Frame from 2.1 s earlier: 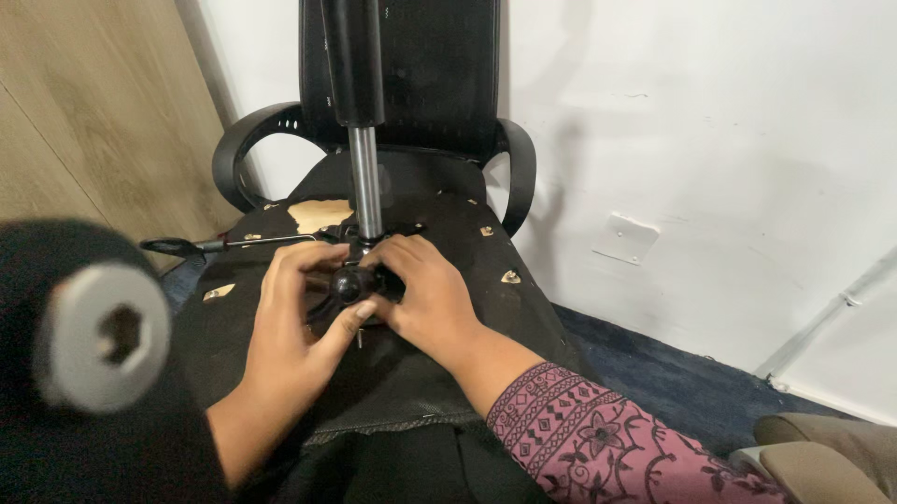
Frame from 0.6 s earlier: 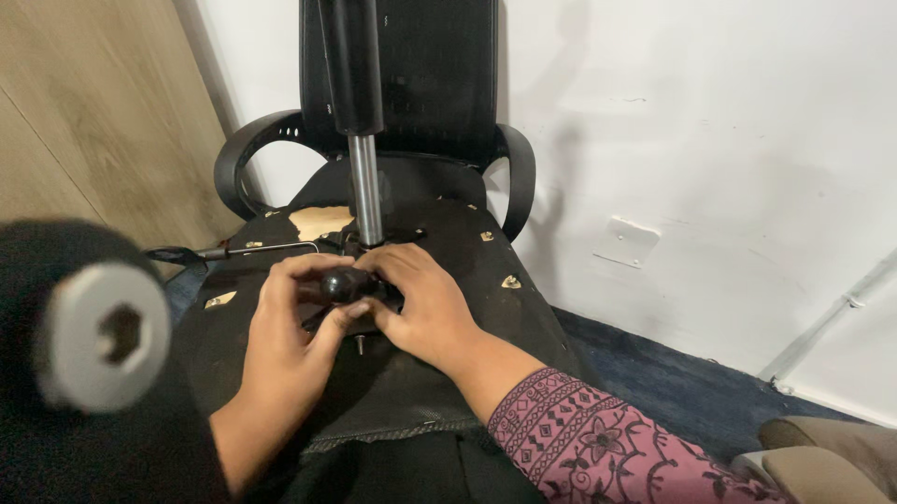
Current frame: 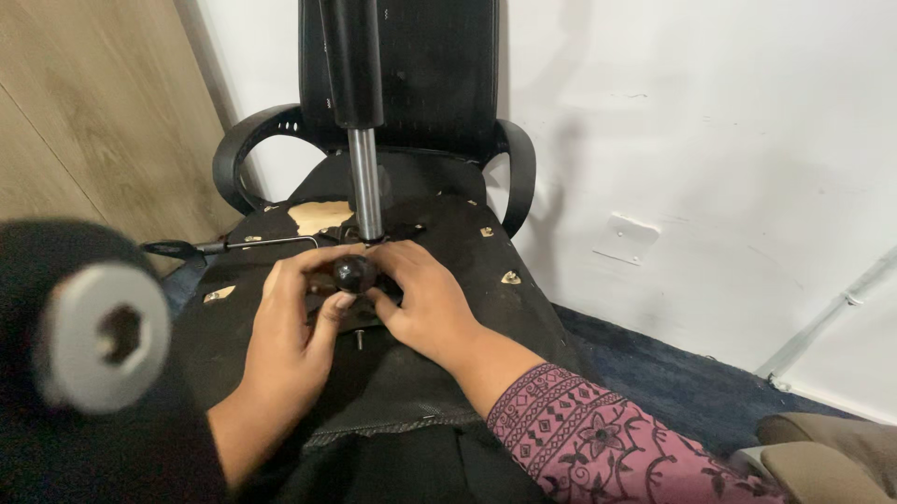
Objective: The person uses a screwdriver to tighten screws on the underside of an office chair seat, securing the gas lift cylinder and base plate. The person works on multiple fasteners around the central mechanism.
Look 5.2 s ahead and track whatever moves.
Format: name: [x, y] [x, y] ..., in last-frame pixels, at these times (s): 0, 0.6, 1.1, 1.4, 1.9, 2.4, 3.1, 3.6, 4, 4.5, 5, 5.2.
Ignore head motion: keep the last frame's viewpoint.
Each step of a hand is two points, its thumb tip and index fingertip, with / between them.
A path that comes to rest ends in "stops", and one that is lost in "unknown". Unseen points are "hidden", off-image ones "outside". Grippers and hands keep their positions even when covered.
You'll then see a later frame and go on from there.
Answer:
black-handled screwdriver: [353, 274] [346, 276] [351, 281] [350, 279] [357, 280] [352, 279] [345, 300] [326, 275] [343, 282] stops
left hand: [351, 294]/[338, 251] [351, 301]/[339, 252] [358, 304]/[345, 257] [353, 301]/[339, 253] [365, 305]/[342, 257] [367, 306]/[346, 257] [378, 315]/[362, 276] [345, 295]/[322, 253] [365, 303]/[337, 255] [363, 302]/[343, 259] stops

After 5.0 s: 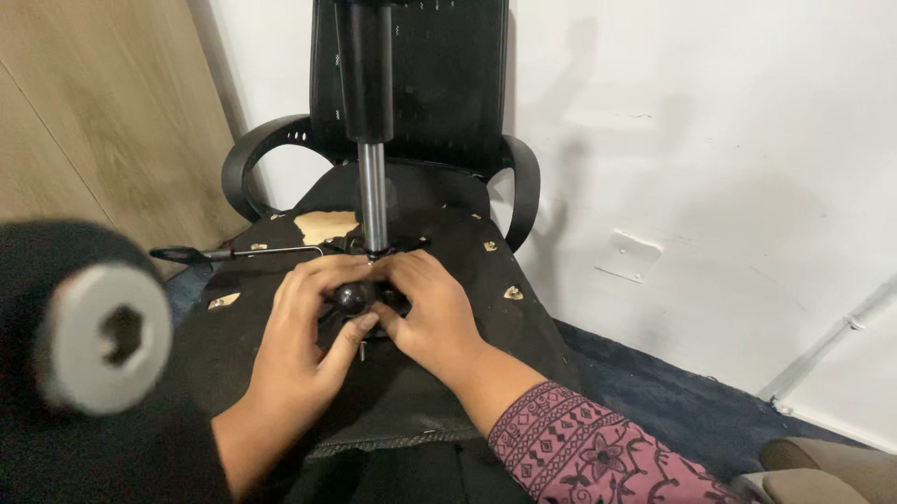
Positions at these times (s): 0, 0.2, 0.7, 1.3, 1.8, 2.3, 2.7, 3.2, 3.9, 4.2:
black-handled screwdriver: [353, 297] [352, 296] [353, 295] [347, 291] [337, 301] [327, 298] [336, 295] [330, 314] stops
left hand: [369, 318]/[358, 275] [372, 321]/[355, 274] [360, 317]/[351, 272] [354, 312]/[338, 272] [343, 313]/[336, 279] [316, 318]/[331, 274] [331, 318]/[324, 257] [358, 334]/[316, 286] [358, 335]/[319, 297] [359, 337]/[322, 300]
right hand: [377, 309]/[373, 276] [372, 311]/[372, 281] [366, 311]/[364, 277] [369, 306]/[366, 275] [361, 315]/[362, 283] [347, 321]/[342, 277] [351, 318]/[359, 275] [348, 343]/[324, 278] [329, 339]/[351, 293] [330, 345]/[354, 300]

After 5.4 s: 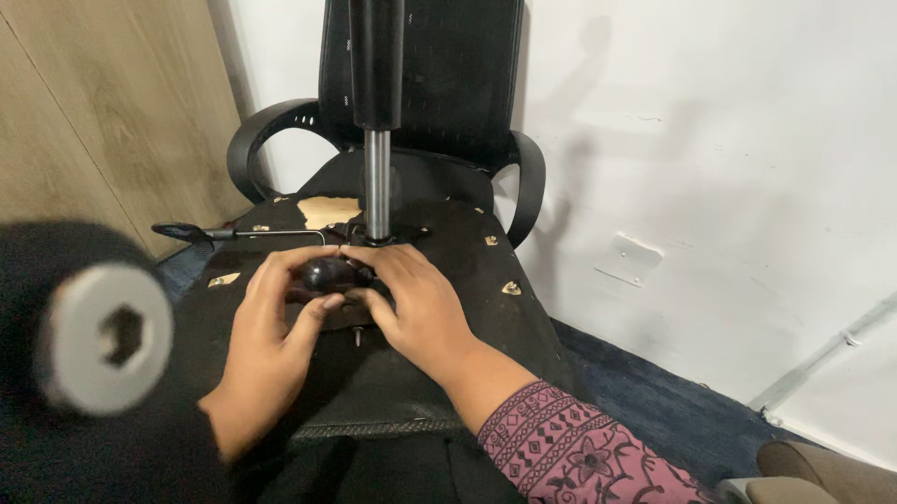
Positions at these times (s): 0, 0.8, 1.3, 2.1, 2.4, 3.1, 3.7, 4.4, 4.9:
black-handled screwdriver: [329, 276] [340, 284] [325, 288] [347, 291] [350, 317] [351, 313] [339, 299] [342, 318] [354, 315]
left hand: [332, 299]/[328, 254] [339, 309]/[330, 261] [347, 305]/[319, 263] [340, 317]/[348, 263] [370, 337]/[362, 292] [375, 332]/[352, 286] [351, 318]/[344, 280] [375, 340]/[350, 289] [359, 338]/[353, 290]
right hand: [356, 291]/[349, 248] [357, 306]/[351, 263] [366, 303]/[349, 265] [367, 308]/[367, 274] [363, 321]/[367, 284] [356, 318]/[367, 281] [372, 312]/[358, 273] [358, 325]/[363, 285] [356, 322]/[358, 283]

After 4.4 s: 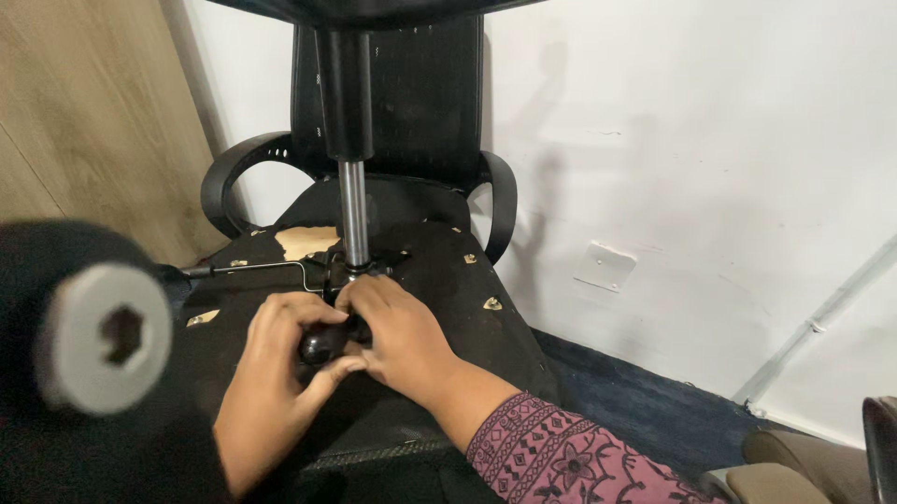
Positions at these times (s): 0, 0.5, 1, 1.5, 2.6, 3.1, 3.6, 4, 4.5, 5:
black-handled screwdriver: [324, 343] [336, 339] [320, 336] [336, 337] [326, 338] [333, 330] [329, 326] [332, 334] [325, 346] [310, 310]
left hand: [358, 363]/[331, 314] [341, 362]/[333, 315] [348, 350]/[317, 298] [347, 357]/[335, 310] [345, 356]/[342, 308] [344, 349]/[317, 308] [316, 348]/[332, 303] [342, 354]/[337, 311] [353, 358]/[337, 314] [323, 335]/[304, 291]
right hand: [340, 350]/[343, 310] [338, 346]/[338, 308] [356, 331]/[342, 307] [345, 340]/[341, 307] [337, 347]/[342, 300] [330, 351]/[338, 303] [332, 347]/[338, 300] [329, 356]/[330, 297] [344, 359]/[341, 311] [329, 345]/[330, 275]

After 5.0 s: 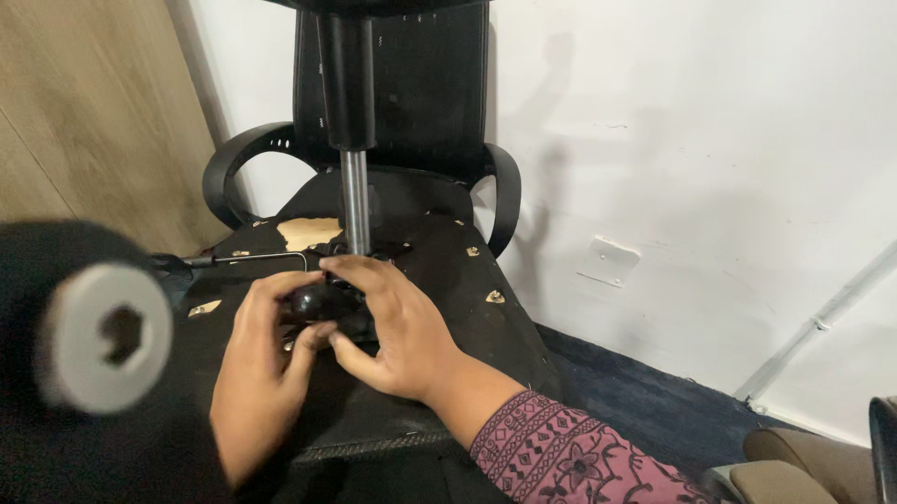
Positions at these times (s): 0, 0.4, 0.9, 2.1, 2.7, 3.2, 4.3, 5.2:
black-handled screwdriver: [313, 302] [315, 306] hidden [329, 312] [317, 314] hidden hidden hidden
left hand: [325, 328]/[306, 284] [321, 329]/[302, 281] [317, 321]/[309, 294] [325, 345]/[328, 287] [323, 343]/[325, 292] [326, 334]/[326, 289] [325, 343]/[326, 299] [331, 343]/[332, 289]
right hand: [331, 338]/[332, 268] [317, 326]/[299, 280] [306, 319]/[278, 280] [303, 343]/[308, 280] [301, 337]/[306, 299] [318, 340]/[279, 307] [316, 347]/[286, 320] [321, 341]/[309, 326]

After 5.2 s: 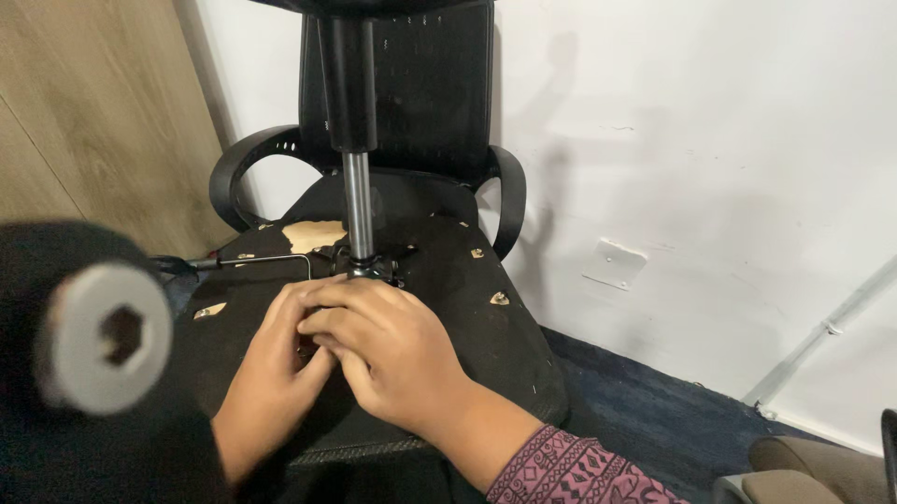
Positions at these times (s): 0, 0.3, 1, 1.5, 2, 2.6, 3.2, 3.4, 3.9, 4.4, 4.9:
black-handled screwdriver: hidden [314, 322] [325, 322] [318, 332] [316, 331] [319, 325] [316, 323] [322, 332] [319, 327] [335, 323] [324, 328]
right hand: [323, 342]/[312, 327] [324, 344]/[320, 327] [320, 339]/[328, 305] [315, 348]/[312, 322] [313, 346]/[310, 318] [311, 341]/[321, 312] [320, 334]/[310, 302] [311, 351]/[321, 318] [319, 340]/[311, 312] [307, 348]/[347, 314] [320, 350]/[315, 303]

